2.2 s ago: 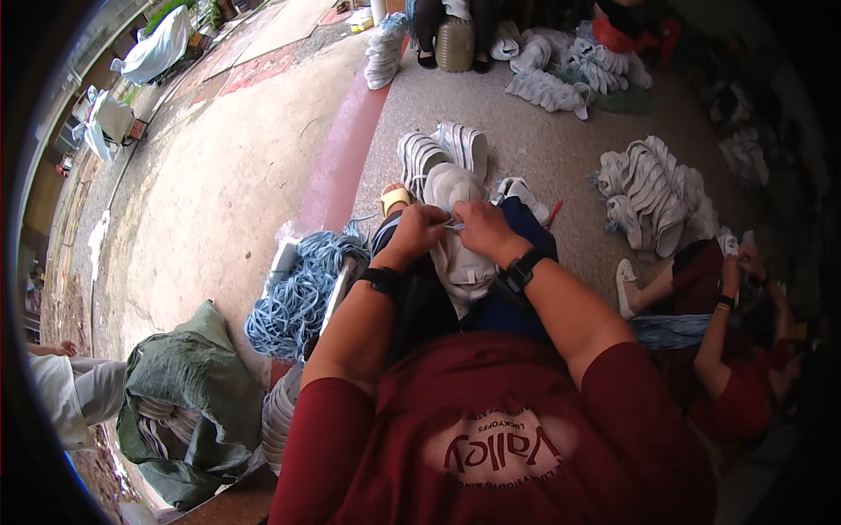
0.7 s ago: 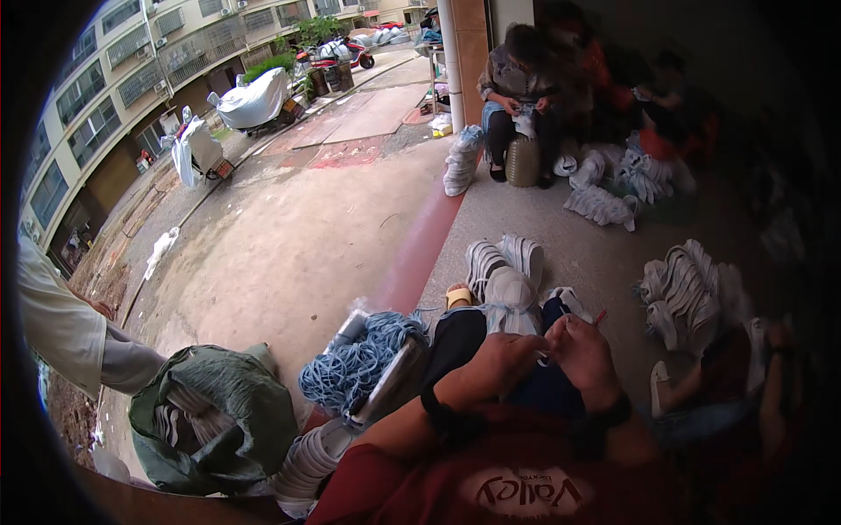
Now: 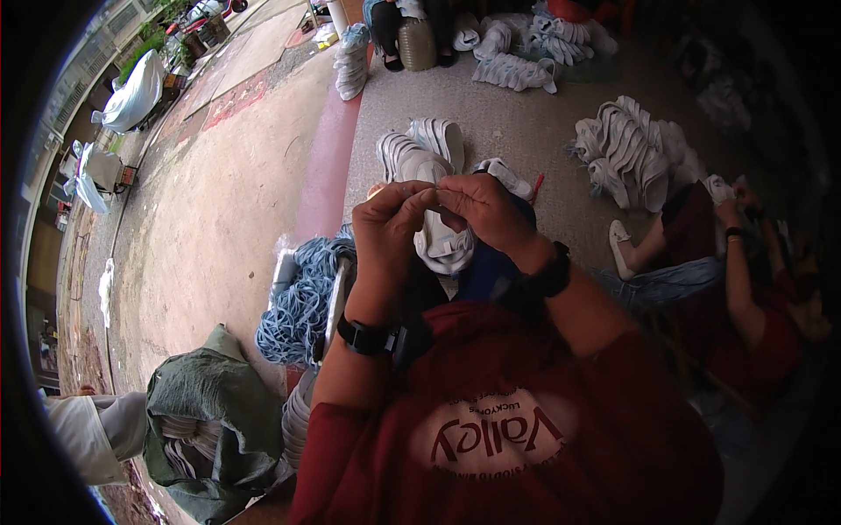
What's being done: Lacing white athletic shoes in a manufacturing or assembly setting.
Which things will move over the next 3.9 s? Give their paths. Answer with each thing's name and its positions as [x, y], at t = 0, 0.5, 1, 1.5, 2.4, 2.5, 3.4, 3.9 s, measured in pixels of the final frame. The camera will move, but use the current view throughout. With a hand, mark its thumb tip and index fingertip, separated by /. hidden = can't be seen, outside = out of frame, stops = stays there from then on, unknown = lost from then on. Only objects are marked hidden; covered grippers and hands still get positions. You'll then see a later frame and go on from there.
light blue shoelace: [438, 199] [435, 213] [436, 222] [420, 220] [437, 229] [436, 230] [435, 222] [437, 220]
left hand: [428, 194]/[434, 192] [428, 208]/[438, 196] [436, 230]/[444, 212] [454, 244]/[452, 221] [467, 235]/[456, 247] stops
right hand: [434, 192]/[437, 212] [435, 215]/[433, 233] [439, 223]/[424, 226] outside/[439, 28] [434, 186]/[428, 179] [449, 194]/[443, 183] [455, 196]/[455, 193] [452, 187]/[450, 188]

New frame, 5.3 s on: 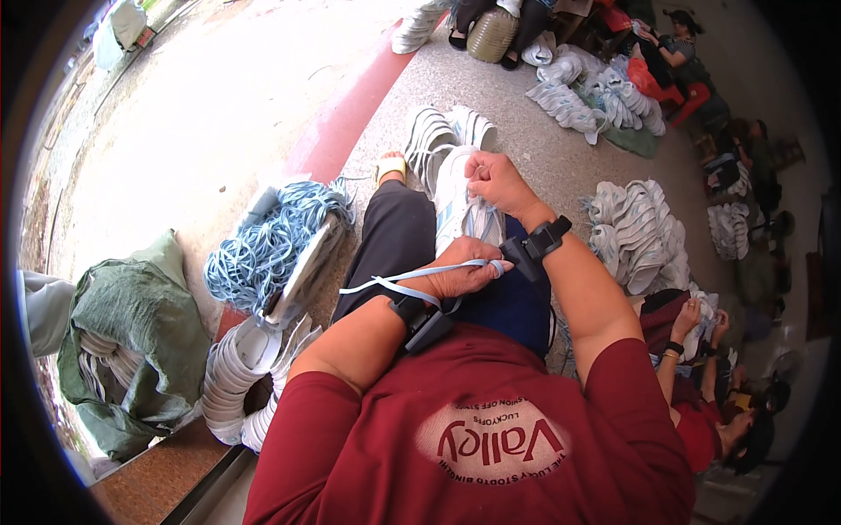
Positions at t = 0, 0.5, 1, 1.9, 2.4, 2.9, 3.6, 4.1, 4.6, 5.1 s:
light blue shoelace: [468, 243] [477, 275] [453, 321] [481, 222] [463, 210] [473, 213] [472, 212] [458, 205] [450, 197] [463, 204]
left hand: [507, 267]/[487, 272] [540, 313]/[509, 324] [535, 327]/[523, 314] [263, 236]/[280, 272] [303, 269]/[297, 275] [458, 212]/[438, 215] [436, 225]/[428, 227] [249, 302]/[249, 303] [213, 390]/[213, 389] [274, 319]/[272, 327]
right hand: [469, 186]/[471, 181] [460, 184]/[466, 183] [503, 225]/[501, 224] [571, 264]/[571, 257] [555, 309]/[561, 309] [506, 230]/[505, 230] [507, 231]/[504, 229] [572, 345]/[568, 347] [567, 438]/[569, 437] [555, 384]/[556, 386]

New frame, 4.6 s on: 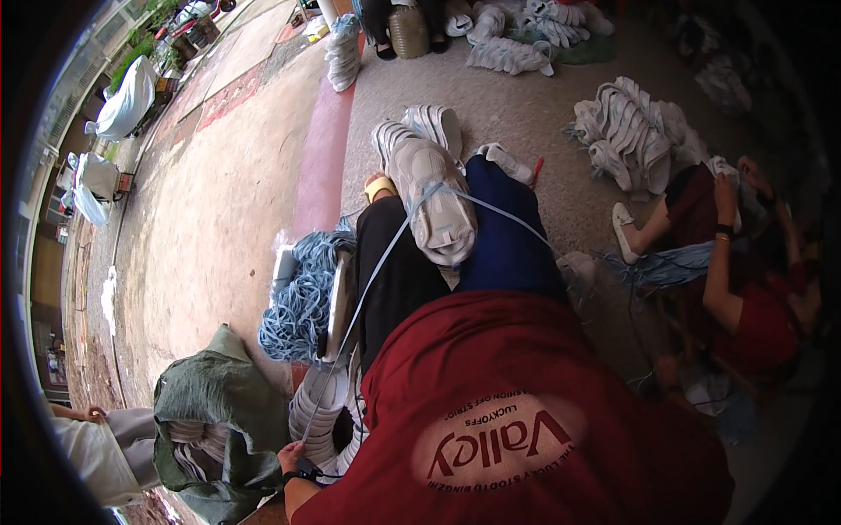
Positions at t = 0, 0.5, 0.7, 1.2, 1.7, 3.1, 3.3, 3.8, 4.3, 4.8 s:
light blue shoelace: [435, 189] [437, 189] [434, 190] [435, 190] [435, 191] [443, 186] [441, 185] [406, 189] [406, 186] [456, 202]
left hand: [300, 439]/[301, 439] [325, 357]/[327, 364] [385, 289]/[386, 289] [405, 201]/[404, 200] [405, 204]/[400, 210] [427, 191]/[415, 196] [431, 203]/[421, 200] [416, 203]/[416, 201] [412, 199]/[410, 199] [440, 202]/[440, 197]
right hand: [655, 367]/[656, 365] [608, 316]/[611, 318] [535, 265]/[537, 264] [461, 180]/[469, 179] [450, 178]/[459, 176] [465, 187]/[464, 183] [461, 184]/[461, 182] [425, 199]/[427, 195] [419, 193]/[422, 194] [471, 203]/[477, 210]

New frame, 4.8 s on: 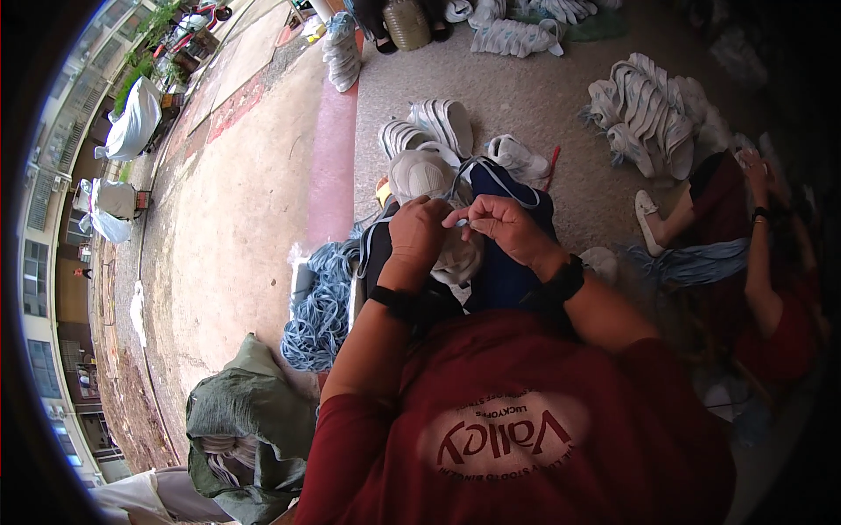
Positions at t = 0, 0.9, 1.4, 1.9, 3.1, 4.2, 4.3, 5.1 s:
light blue shoelace: [460, 218] [442, 211] [438, 207] [437, 209] [441, 211] [434, 214] [432, 214] [426, 222]
left hand: [444, 216]/[444, 211] [303, 393]/[301, 396] [404, 216]/[395, 207] [408, 204]/[415, 213] [433, 228]/[414, 233] [386, 292]/[373, 296] [385, 292]/[372, 296] [396, 293]/[385, 298]
right hand: [473, 222]/[480, 230] [620, 274]/[619, 271] [458, 198]/[453, 191] [453, 198]/[456, 201] [469, 203]/[477, 209] [556, 200]/[561, 197] [552, 208]/[557, 207] [456, 204]/[456, 205]

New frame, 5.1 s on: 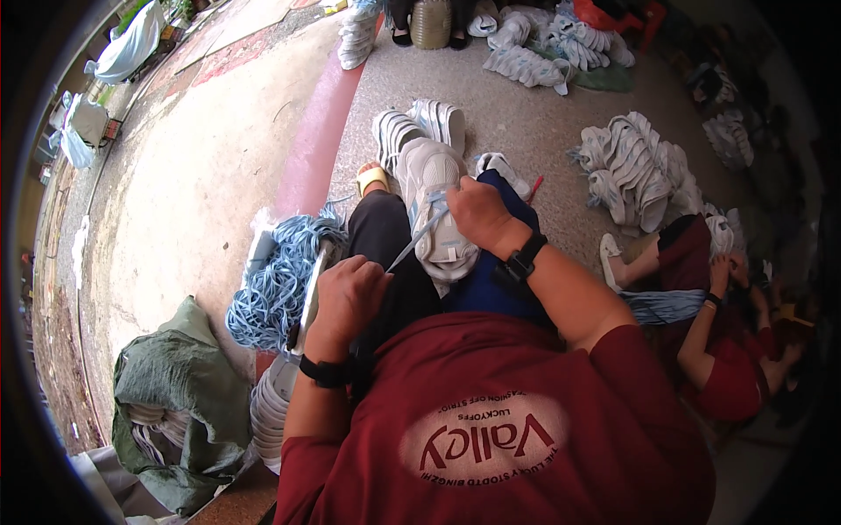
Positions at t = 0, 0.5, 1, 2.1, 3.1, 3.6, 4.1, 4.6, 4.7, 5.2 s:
light blue shoelace: [431, 213] [439, 206] [439, 202] [436, 198] [444, 202] [441, 200] [437, 199] [439, 198] [440, 199] [420, 200]
left hand: [387, 278]/[376, 280] [382, 254]/[375, 251] [315, 243]/[310, 254] [253, 371]/[254, 372] [398, 273]/[394, 274] [407, 216]/[401, 220] [404, 206]/[405, 213] [416, 209]/[414, 213] [419, 212]/[414, 213] [428, 216]/[420, 217]
right hand: [459, 203]/[459, 204] [458, 193]/[467, 196] [452, 210]/[465, 197] [620, 327]/[618, 331] [490, 252]/[501, 249] [460, 199]/[472, 202] [459, 209]/[466, 205] [467, 208]/[470, 208] [468, 207]/[472, 208] [437, 216]/[437, 214]

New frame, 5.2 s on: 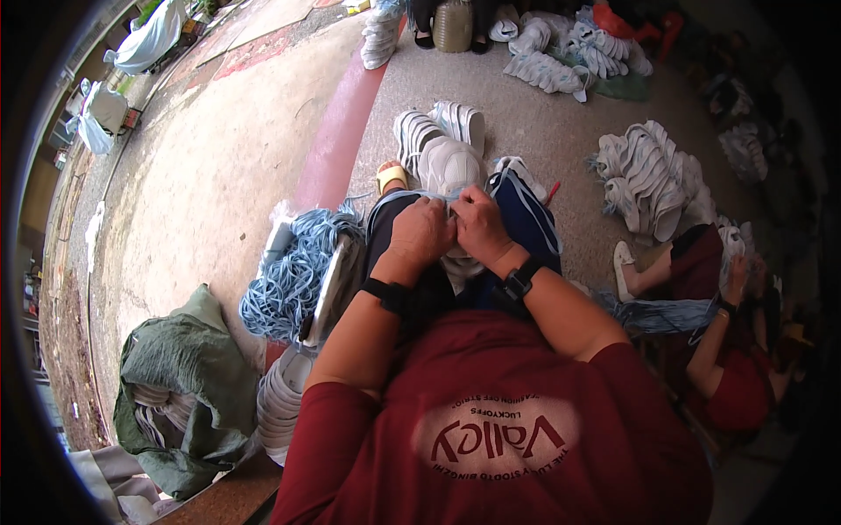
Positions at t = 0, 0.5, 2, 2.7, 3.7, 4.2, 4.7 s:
light blue shoelace: [440, 197] [436, 198] [470, 197] [474, 201] [474, 201] [470, 201] [466, 201]
left hand: [447, 213]/[439, 214] [438, 212]/[435, 211] [459, 207]/[460, 204] [477, 210]/[475, 214] [469, 204]/[471, 202] [466, 203]/[466, 199] [448, 191]/[451, 191]
right hand: [456, 213]/[456, 211] [453, 215]/[454, 218] [488, 186]/[487, 186] [478, 196]/[486, 204] [480, 209]/[479, 210] [456, 220]/[452, 212] [467, 216]/[463, 220]

